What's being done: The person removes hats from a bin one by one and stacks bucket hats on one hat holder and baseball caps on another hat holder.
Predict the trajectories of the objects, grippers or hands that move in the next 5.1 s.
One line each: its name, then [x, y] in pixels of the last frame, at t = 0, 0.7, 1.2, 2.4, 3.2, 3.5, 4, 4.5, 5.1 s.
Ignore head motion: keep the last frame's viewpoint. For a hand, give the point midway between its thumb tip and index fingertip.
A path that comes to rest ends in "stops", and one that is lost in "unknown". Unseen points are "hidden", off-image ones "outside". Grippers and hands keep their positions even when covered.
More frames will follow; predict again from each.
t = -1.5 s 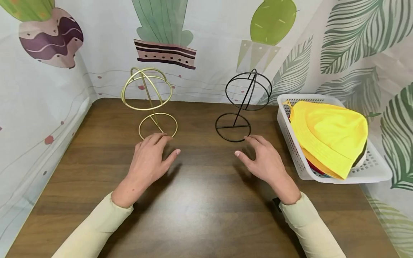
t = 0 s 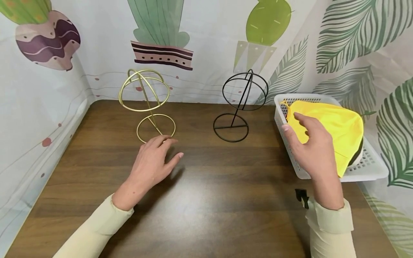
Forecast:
left hand: [176, 148] [199, 153] [219, 158] [264, 167] [287, 171] [295, 172] [302, 174] stops
right hand: [284, 120] [323, 114] [339, 112] [363, 116] [363, 118] [361, 121] [357, 124] [345, 129] [347, 125]

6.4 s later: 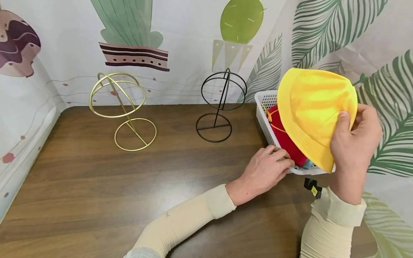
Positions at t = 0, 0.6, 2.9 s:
yellow bucket hat: [316, 113] [323, 102] hidden
right hand: [339, 110] [352, 107] unknown

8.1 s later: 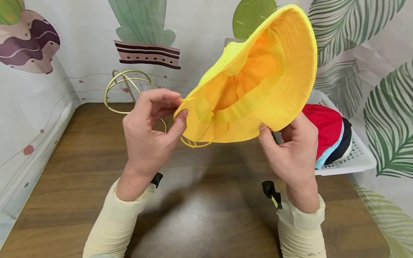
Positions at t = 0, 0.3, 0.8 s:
yellow bucket hat: [253, 85] [244, 84] hidden
left hand: [177, 105] [166, 101] unknown
right hand: [257, 116] [267, 110] unknown

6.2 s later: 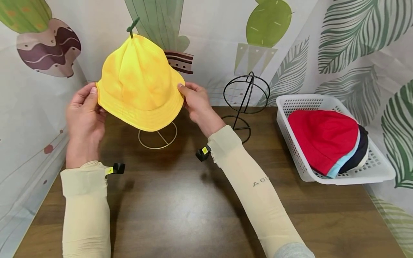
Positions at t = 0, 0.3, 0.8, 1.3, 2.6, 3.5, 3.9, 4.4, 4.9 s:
yellow bucket hat: [141, 85] [141, 85] [143, 91] [147, 96] [149, 103] [153, 104] stops
left hand: [94, 87] [96, 89] [102, 94] [105, 100] [113, 108] [108, 109] [103, 101] [104, 93] [111, 91]
right hand: [173, 85] [174, 87] [174, 94] [177, 98] [177, 107] [181, 107] [182, 107] [183, 110] [185, 111]

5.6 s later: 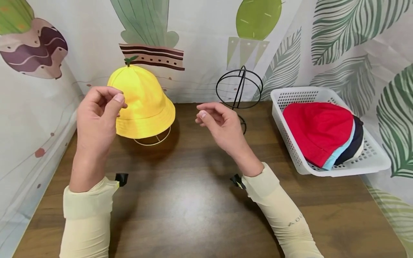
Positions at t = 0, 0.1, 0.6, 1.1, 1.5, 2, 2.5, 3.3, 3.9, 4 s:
left hand: [119, 96] [123, 97] [148, 105] [180, 123] [199, 136] [218, 147] [235, 154] [274, 159] [291, 160] [294, 160]
right hand: [194, 111] [197, 112] [223, 106] [265, 94] [302, 85] [342, 82] [366, 86] [353, 94] [348, 101] [347, 102]

